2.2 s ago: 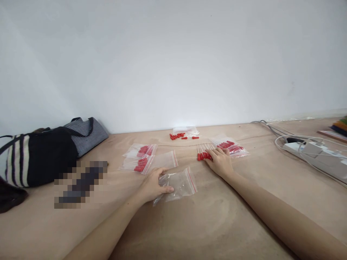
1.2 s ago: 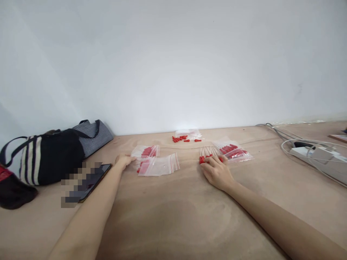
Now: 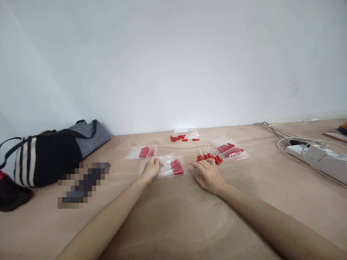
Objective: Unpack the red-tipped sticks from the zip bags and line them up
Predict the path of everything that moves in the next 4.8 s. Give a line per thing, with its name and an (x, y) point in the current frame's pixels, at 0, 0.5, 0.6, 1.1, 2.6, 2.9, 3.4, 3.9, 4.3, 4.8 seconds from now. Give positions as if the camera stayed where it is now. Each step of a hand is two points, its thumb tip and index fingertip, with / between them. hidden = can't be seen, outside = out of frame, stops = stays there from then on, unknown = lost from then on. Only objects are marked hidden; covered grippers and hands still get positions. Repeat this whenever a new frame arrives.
clear zip bag: (169, 168) (170, 169) (169, 170) (170, 175) (172, 178) stops
left hand: (158, 158)/(161, 162) (180, 178)/(179, 162) (180, 177)/(179, 162) (179, 183)/(179, 166) (182, 165)/(182, 172) (182, 166)/(183, 173) (183, 167)/(185, 174) unknown
right hand: (196, 174)/(190, 167) (192, 173)/(188, 172) (193, 173)/(187, 172) (185, 174)/(186, 171) (192, 171)/(187, 169) (193, 173)/(187, 172) (192, 171)/(190, 176) (192, 173)/(193, 180) (196, 179)/(189, 180) (186, 179)/(183, 179)

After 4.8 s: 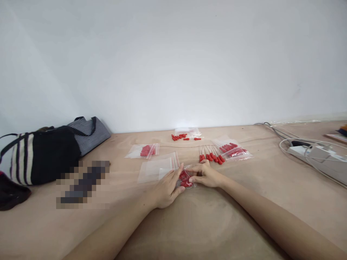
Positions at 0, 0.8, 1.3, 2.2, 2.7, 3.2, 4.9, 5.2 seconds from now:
bunch of red-tipped sticks: (184, 177) (185, 178) (187, 177) (200, 153) (202, 154) (205, 157) stops
bunch of red-tipped sticks: hidden hidden hidden (182, 184) (182, 184) (182, 184) hidden (196, 170)
pair of red-tipped sticks: hidden hidden hidden hidden (192, 158) (180, 154) stops
left hand: (183, 188)/(185, 166) (184, 190)/(185, 167) (183, 190)/(183, 167) (179, 187)/(182, 170) (180, 189)/(184, 171) (177, 184)/(180, 172) (178, 189)/(179, 173) (178, 188)/(179, 173)
right hand: (189, 178)/(185, 178) (194, 183)/(190, 180) (191, 182)/(190, 179) (198, 155)/(195, 155) (203, 165)/(198, 162) (193, 176)/(192, 178) unknown

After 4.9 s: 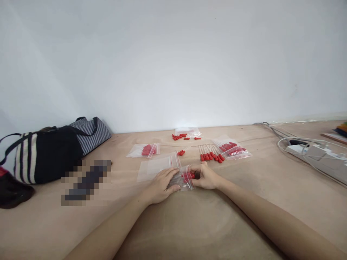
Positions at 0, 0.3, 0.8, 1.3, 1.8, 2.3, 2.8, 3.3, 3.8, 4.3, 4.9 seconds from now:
clear zip bag: (177, 179) (178, 179) (179, 179) (178, 179) (172, 177) (158, 167) (150, 171) (150, 171) (150, 169) (153, 168) (151, 169)
bunch of red-tipped sticks: hidden (197, 168) (215, 146) (200, 153) (199, 158) stops
pair of red-tipped sticks: (181, 153) (181, 153) (181, 153) (181, 153) (181, 153) (181, 153) (184, 151) (196, 159) stops
left hand: (179, 187)/(180, 172) (179, 186)/(180, 172) (178, 184)/(178, 169) (168, 178)/(164, 167) (163, 172)/(162, 163) (171, 159)/(171, 154) (188, 153)/(190, 146) (195, 153)/(193, 155) (176, 157)/(177, 156) (165, 178)/(167, 167) (140, 150)/(142, 150)

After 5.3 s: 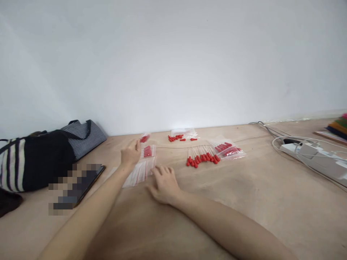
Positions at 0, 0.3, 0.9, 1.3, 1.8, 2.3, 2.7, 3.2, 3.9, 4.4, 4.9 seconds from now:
clear zip bag: (138, 144) (164, 158) (172, 171) (171, 172) (171, 170) (171, 171) (171, 171) (173, 171) (171, 172) (171, 174) (172, 175)
bunch of red-tipped sticks: hidden hidden hidden hidden hidden hidden hidden hidden (179, 172) (182, 173) (186, 173)
left hand: (136, 142)/(137, 143) (163, 157)/(166, 154) (180, 179)/(181, 165) (185, 166)/(183, 170) (184, 167)/(182, 171) (187, 167)/(182, 172) (183, 166)/(180, 173) (180, 168)/(180, 169) (171, 177)/(175, 168) (170, 178)/(176, 170) (170, 178)/(176, 171)
right hand: (143, 190)/(147, 172) (181, 175)/(180, 170) (190, 172)/(189, 170) (191, 173)/(186, 171) (191, 174)/(186, 170) (186, 173)/(187, 177) (186, 172)/(186, 175) (189, 173)/(190, 175) (184, 177)/(181, 170) (180, 181)/(182, 175) (190, 178)/(187, 176)

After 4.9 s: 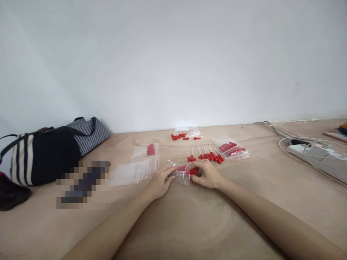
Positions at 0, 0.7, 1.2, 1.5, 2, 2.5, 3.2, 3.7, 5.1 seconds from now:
clear zip bag: (176, 173) (178, 172) (177, 172) (178, 172) (178, 173) (178, 174) (180, 174) (142, 164) (129, 172)
bunch of red-tipped sticks: (190, 171) (213, 148) (200, 155) (200, 157) (199, 156) (199, 156) (199, 156) hidden hidden
bunch of red-tipped sticks: (181, 168) (181, 168) (181, 168) (181, 168) (181, 168) (184, 176) (202, 170) (208, 153) (188, 157)
left hand: (173, 176)/(179, 169) (173, 176)/(179, 169) (173, 176)/(179, 169) (173, 176)/(179, 170) (174, 177)/(179, 171) (175, 178)/(180, 172) (172, 174)/(178, 173) (135, 164)/(138, 164) (154, 152)/(154, 145)
right hand: (194, 177)/(191, 174) (213, 151)/(213, 149) (197, 158)/(197, 159) (196, 159)/(197, 158) (188, 173)/(189, 172) (185, 182)/(185, 175) (206, 172)/(205, 170) (206, 154)/(206, 153) (184, 164)/(183, 157)

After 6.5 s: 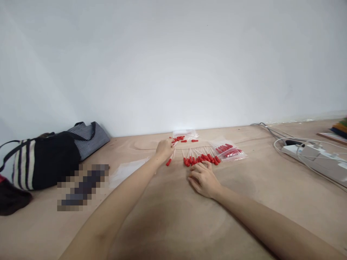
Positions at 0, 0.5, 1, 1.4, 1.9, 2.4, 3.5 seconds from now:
clear zip bag: (166, 148) (165, 145) (159, 173) (171, 188) (172, 188) (172, 187) (175, 187)
single red-tipped stick: (169, 161) (169, 161) (169, 161) (169, 161) (179, 157) (182, 160) (182, 160)
left hand: (172, 148)/(175, 144) (172, 140)/(170, 135) (161, 159)/(167, 152) (180, 175)/(182, 175) (181, 159)/(180, 159) (179, 186)/(182, 176) (177, 185)/(182, 175)
right hand: (190, 178)/(191, 180) (190, 176)/(190, 178) (190, 176)/(190, 179) (194, 178)/(194, 181) (194, 179)/(194, 182) (187, 186)/(187, 188) (187, 189)/(188, 169)

